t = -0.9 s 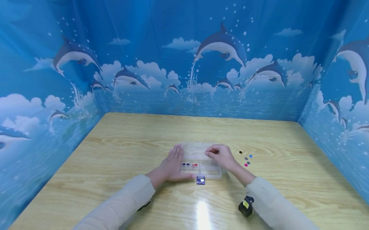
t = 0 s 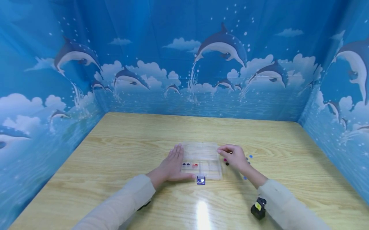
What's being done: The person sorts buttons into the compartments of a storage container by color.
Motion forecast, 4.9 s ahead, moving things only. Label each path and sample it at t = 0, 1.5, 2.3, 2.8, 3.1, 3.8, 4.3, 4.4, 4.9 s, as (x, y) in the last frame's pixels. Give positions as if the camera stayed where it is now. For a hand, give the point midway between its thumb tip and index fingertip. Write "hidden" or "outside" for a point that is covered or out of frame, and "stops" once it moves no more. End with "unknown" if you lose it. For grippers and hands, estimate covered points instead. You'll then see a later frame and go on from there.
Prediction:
right hand: (218, 152) (225, 156) (224, 159) (224, 159) (224, 159) (225, 159) stops

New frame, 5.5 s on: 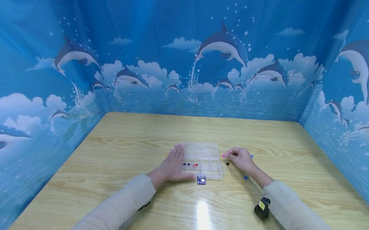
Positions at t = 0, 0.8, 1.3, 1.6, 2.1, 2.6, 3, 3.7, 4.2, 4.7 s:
pink button: (223, 156) (219, 154) (215, 154) (213, 154) (210, 154) (206, 157) (204, 160) (204, 162) stops
right hand: (225, 156) (221, 154) (218, 155) (215, 155) (213, 155) (209, 158) (207, 161) (206, 162) (207, 158) (212, 155)

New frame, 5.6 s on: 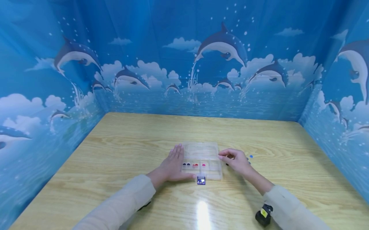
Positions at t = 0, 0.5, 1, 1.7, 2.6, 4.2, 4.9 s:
right hand: (219, 156) (224, 158) (229, 158) (239, 158) (246, 162) (246, 164) (247, 165)

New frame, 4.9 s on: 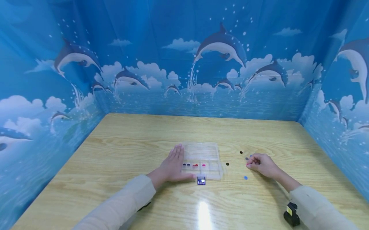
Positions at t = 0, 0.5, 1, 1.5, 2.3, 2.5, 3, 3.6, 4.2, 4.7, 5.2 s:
pink button: (247, 165) (248, 164) (248, 163) (247, 167) (248, 166) (247, 165) (245, 162) (238, 161) (236, 160) (235, 160) (230, 158)
right hand: (247, 165) (248, 165) (249, 162) (248, 165) (247, 167) (248, 166) (246, 163) (241, 162) (239, 161) (237, 160) (233, 159)

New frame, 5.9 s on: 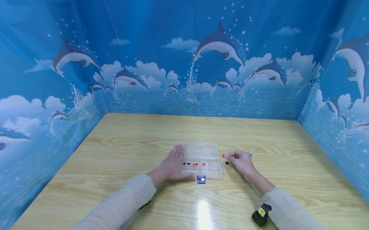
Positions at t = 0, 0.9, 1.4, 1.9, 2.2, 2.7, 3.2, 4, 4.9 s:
pink button: (223, 156) (216, 154) (211, 155) (208, 156) (207, 157) (207, 160) (207, 166) stops
right hand: (226, 157) (218, 156) (214, 155) (211, 156) (209, 158) (209, 161) (209, 161) (217, 151) (226, 155)

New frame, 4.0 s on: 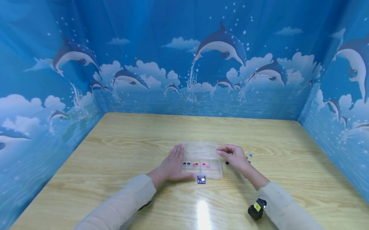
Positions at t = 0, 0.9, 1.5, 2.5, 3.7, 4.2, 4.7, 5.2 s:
right hand: (217, 151) (227, 155) (229, 158) (227, 161) (227, 163) (227, 163) (228, 163) (229, 160)

